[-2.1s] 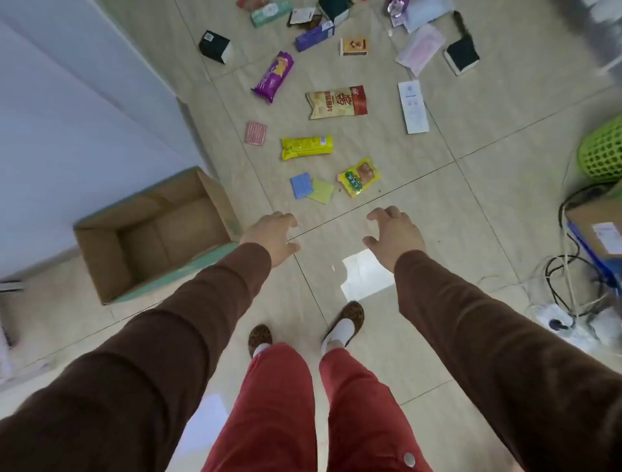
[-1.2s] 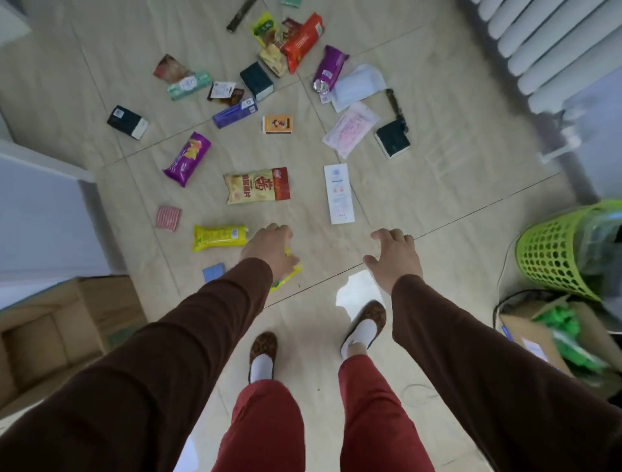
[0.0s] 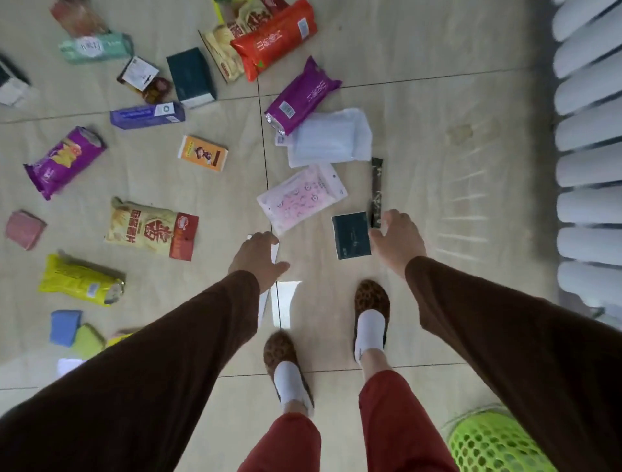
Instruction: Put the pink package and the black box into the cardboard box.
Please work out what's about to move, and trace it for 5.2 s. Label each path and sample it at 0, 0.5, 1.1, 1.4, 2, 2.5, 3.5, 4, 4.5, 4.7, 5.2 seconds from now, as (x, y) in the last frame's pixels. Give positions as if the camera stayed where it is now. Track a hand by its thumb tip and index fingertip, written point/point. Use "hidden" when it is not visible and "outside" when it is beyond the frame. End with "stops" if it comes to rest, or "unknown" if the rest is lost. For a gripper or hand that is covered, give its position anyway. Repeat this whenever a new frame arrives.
pink flat package: (301, 198) (306, 193) (280, 260) (269, 270) (241, 298) (138, 402) outside outside outside outside outside
black stick sachet: (376, 193) (375, 192) (357, 216) (354, 211) (301, 238) (181, 289) outside outside outside outside outside
black box: (352, 235) (352, 235) (352, 235) (347, 230) (306, 258) (180, 321) outside outside outside outside outside
left hand: (285, 263)/(275, 243) (305, 204)/(287, 182) (282, 261)/(269, 267) (266, 276)/(248, 273) (225, 309)/(219, 316) (90, 446)/(77, 468) outside outside outside outside outside
right hand: (374, 228)/(383, 219) (362, 195)/(380, 183) (343, 238)/(361, 223) (329, 242)/(367, 214) (303, 282)/(307, 238) (158, 373)/(140, 311) outside outside outside outside outside

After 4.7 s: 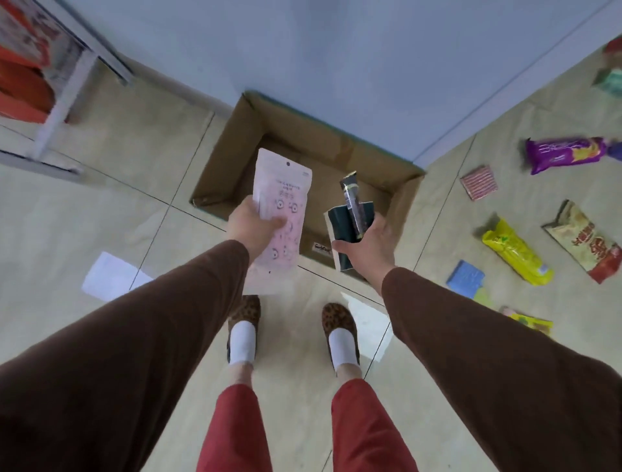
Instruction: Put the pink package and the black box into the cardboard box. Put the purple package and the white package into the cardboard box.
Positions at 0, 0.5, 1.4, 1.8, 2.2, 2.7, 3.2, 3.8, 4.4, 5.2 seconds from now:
pink flat package: (278, 220) (310, 190) stops
black box: (350, 231) (332, 213) stops
left hand: (285, 215)/(269, 207) (291, 196)/(289, 178) (479, 364)/(486, 336) outside outside outside outside outside outside outside
right hand: (332, 243)/(373, 215) (335, 223)/(352, 207) (517, 409)/(540, 392) outside outside outside outside outside outside outside

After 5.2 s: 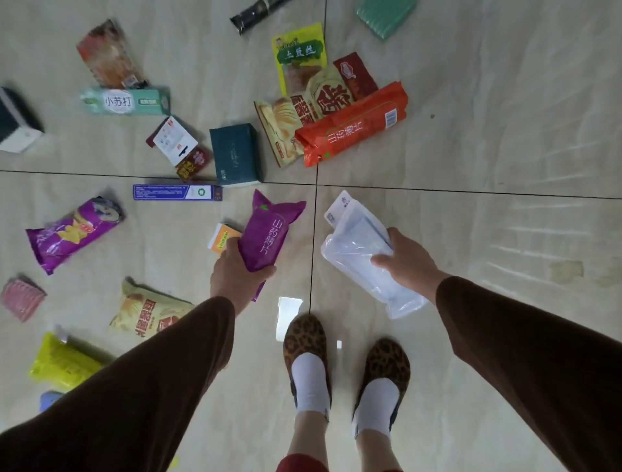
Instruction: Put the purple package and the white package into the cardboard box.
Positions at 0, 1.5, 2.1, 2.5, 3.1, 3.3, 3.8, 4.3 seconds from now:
purple snack package: (265, 238) (285, 253) (74, 467) outside outside outside outside outside
white plastic package: (371, 256) (363, 261) (186, 400) outside outside outside outside outside
small orange box: (224, 238) (252, 255) outside outside outside outside outside outside
left hand: (278, 266)/(250, 247) (290, 263)/(258, 262) outside outside outside outside outside outside
right hand: (373, 257)/(384, 246) (361, 267)/(372, 260) outside/(143, 467) outside outside outside outside outside

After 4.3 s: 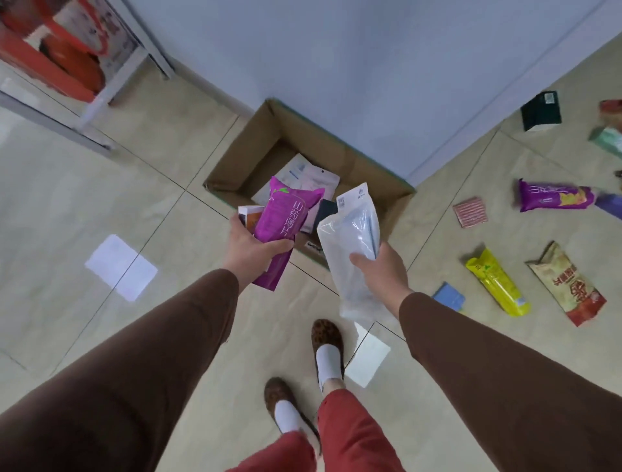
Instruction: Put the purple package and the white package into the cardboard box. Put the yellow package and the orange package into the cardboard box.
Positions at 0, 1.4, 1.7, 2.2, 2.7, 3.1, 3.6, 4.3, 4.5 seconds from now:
purple snack package: (282, 230) (291, 185) (291, 185) (291, 185) (291, 185) hidden hidden hidden hidden
white plastic package: (352, 253) (328, 202) (328, 202) (328, 202) (328, 202) hidden hidden hidden hidden
small orange box: (251, 218) (272, 161) (272, 161) (272, 161) (272, 161) hidden hidden hidden hidden
left hand: (293, 240)/(249, 213) (328, 228)/(336, 202) (397, 299)/(412, 269) (566, 441)/(578, 404) outside outside outside outside outside
right hand: (352, 253)/(364, 252) (374, 270)/(393, 259) (445, 358)/(471, 347) outside outside outside outside outside outside

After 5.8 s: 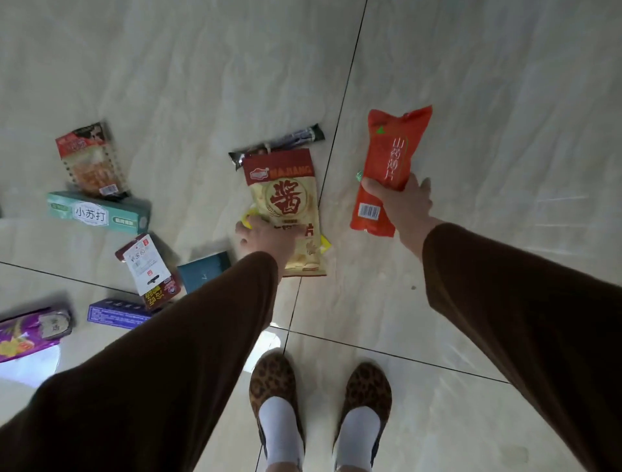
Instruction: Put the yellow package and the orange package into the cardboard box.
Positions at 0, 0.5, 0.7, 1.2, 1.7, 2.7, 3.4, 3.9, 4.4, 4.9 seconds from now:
pale yellow snack bag with red top: (286, 209) (312, 193) (306, 148) (283, 158) (126, 307) outside outside outside outside outside
orange snack package: (389, 171) (372, 183) (373, 195) (358, 220) (261, 291) outside outside outside outside outside
small yellow and green snack packet: (253, 216) (252, 222) (252, 225) (252, 231) (133, 426) outside hidden hidden hidden hidden
green square sponge: (361, 177) (397, 178) hidden hidden hidden outside outside outside outside outside
black stick sachet: (276, 144) (276, 144) (231, 146) hidden hidden hidden hidden hidden hidden hidden
left hand: (305, 229)/(261, 221) (312, 219)/(297, 210) (298, 172)/(281, 136) (278, 182)/(271, 171) (108, 358)/(99, 346) outside outside outside outside outside
right hand: (363, 180)/(398, 176) (353, 191)/(388, 176) (354, 206)/(381, 191) (341, 233)/(366, 211) (226, 344)/(252, 285) outside outside outside outside outside

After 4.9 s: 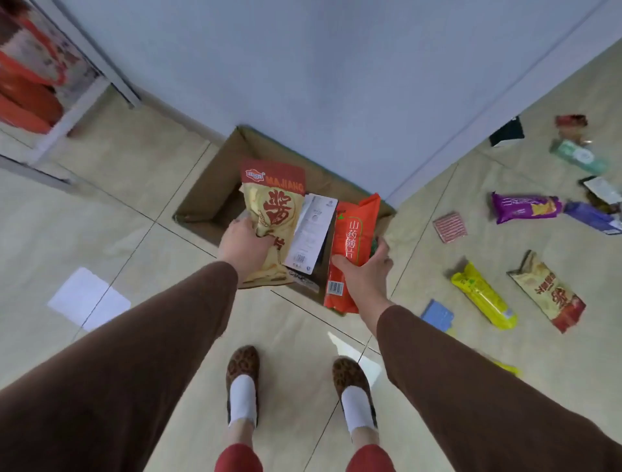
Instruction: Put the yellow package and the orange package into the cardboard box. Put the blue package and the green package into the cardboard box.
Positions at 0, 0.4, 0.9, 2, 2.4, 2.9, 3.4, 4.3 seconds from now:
pale yellow snack bag with red top: (270, 220) (300, 222) (300, 222) (300, 222) (300, 222) hidden hidden hidden
orange snack package: (352, 253) (348, 238) (348, 238) (348, 238) (348, 238) hidden hidden hidden
green square sponge: (374, 245) (355, 257) (355, 257) hidden hidden hidden hidden hidden
left hand: (271, 239)/(264, 226) (274, 229)/(263, 205) (324, 272)/(330, 247) outside outside outside outside outside
right hand: (336, 256)/(375, 237) (336, 253)/(367, 236) (384, 318)/(398, 297) outside outside outside outside outside

